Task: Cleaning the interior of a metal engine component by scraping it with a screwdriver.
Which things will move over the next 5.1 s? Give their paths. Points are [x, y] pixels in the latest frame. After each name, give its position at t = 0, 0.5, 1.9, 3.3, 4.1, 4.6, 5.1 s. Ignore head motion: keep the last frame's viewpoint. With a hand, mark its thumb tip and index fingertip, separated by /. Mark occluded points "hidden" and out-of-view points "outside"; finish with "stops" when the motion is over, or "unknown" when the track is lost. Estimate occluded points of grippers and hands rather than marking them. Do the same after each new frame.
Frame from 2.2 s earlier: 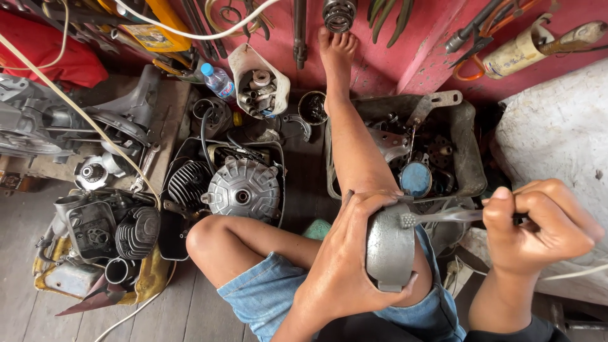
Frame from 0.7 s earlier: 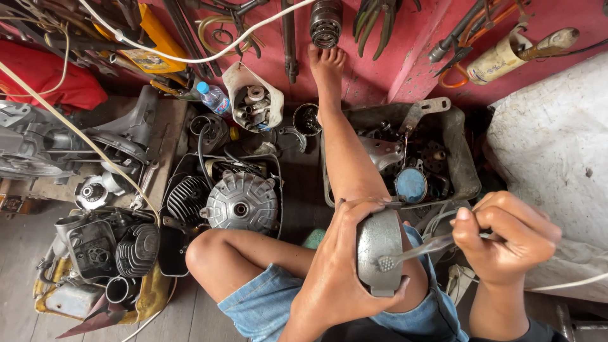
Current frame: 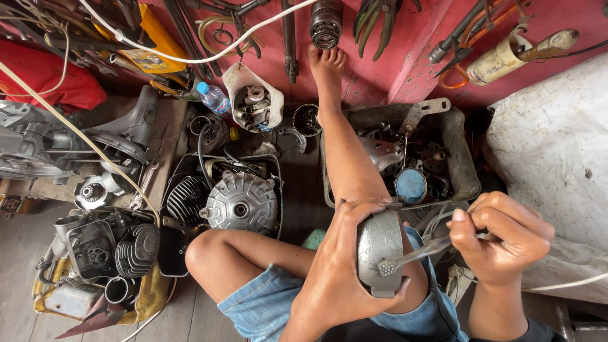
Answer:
gray toothbrush: [438, 245] [437, 246] [429, 257] [452, 237] [428, 261] [454, 236] [442, 254]
right hand: [456, 209]/[474, 235] [455, 209]/[473, 236] [456, 213]/[467, 244] [484, 203]/[491, 237] [457, 219]/[468, 247] [483, 210]/[489, 240] [467, 214]/[475, 248]

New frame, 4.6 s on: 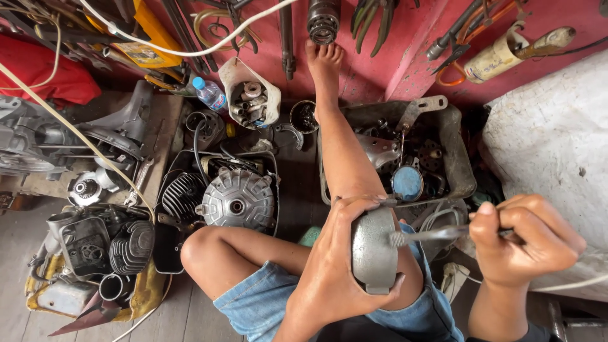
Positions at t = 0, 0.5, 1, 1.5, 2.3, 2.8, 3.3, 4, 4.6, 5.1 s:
gray toothbrush: [450, 233] [438, 250] [447, 236] [442, 237] [446, 239] [436, 255] [433, 264] [423, 265] [425, 235] [439, 248]
right hand: [480, 206]/[485, 237] [464, 211]/[471, 244] [474, 203]/[482, 232] [476, 202]/[483, 231] [481, 215]/[492, 236] [302, 45]/[324, 39] stops

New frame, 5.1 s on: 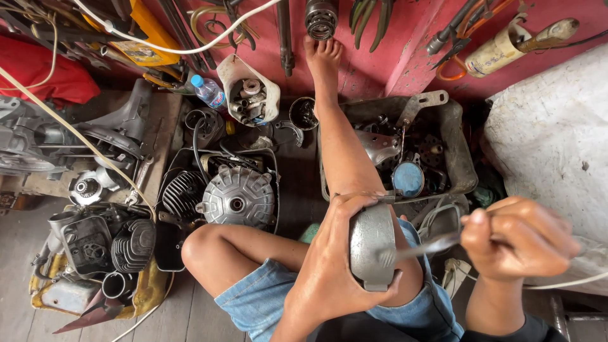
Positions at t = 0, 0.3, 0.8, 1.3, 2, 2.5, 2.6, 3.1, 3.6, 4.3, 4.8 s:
gray toothbrush: [441, 243] [441, 249] [441, 244] [444, 231] [455, 225] [434, 253] [454, 225] [429, 257] [450, 232] [448, 231] [434, 248]

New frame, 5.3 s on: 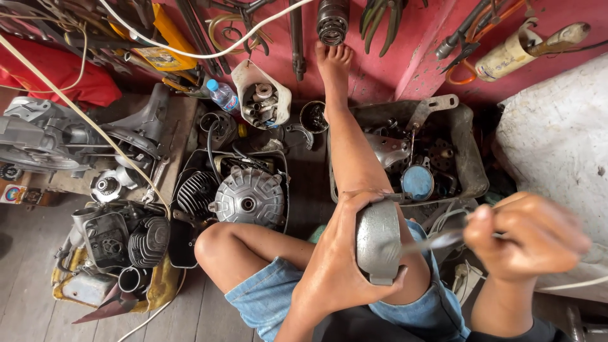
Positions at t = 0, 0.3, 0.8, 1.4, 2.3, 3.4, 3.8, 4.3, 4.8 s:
gray toothbrush: [445, 239] [449, 226] [462, 236] [453, 257] [445, 246] [433, 240] [423, 238] [444, 238] [457, 218]
right hand: [313, 44]/[333, 40] [314, 44]/[334, 41] [316, 43]/[335, 37] [316, 41]/[335, 32] [357, 99]/[366, 94] [462, 199]/[475, 231] [444, 199]/[458, 227] [463, 196]/[475, 227] [461, 220]/[469, 204]

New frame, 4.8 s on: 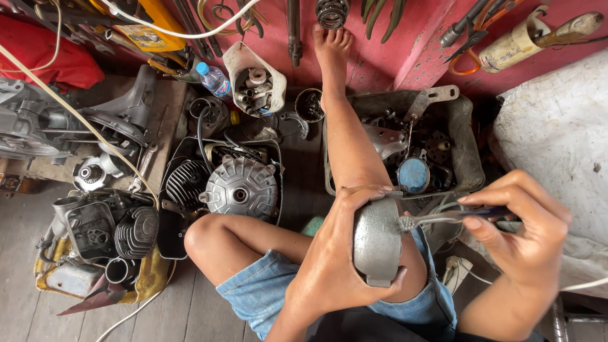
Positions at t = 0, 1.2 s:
gray toothbrush: [454, 216] [456, 236]
right hand: [458, 218]/[466, 201] [473, 249]/[474, 234]

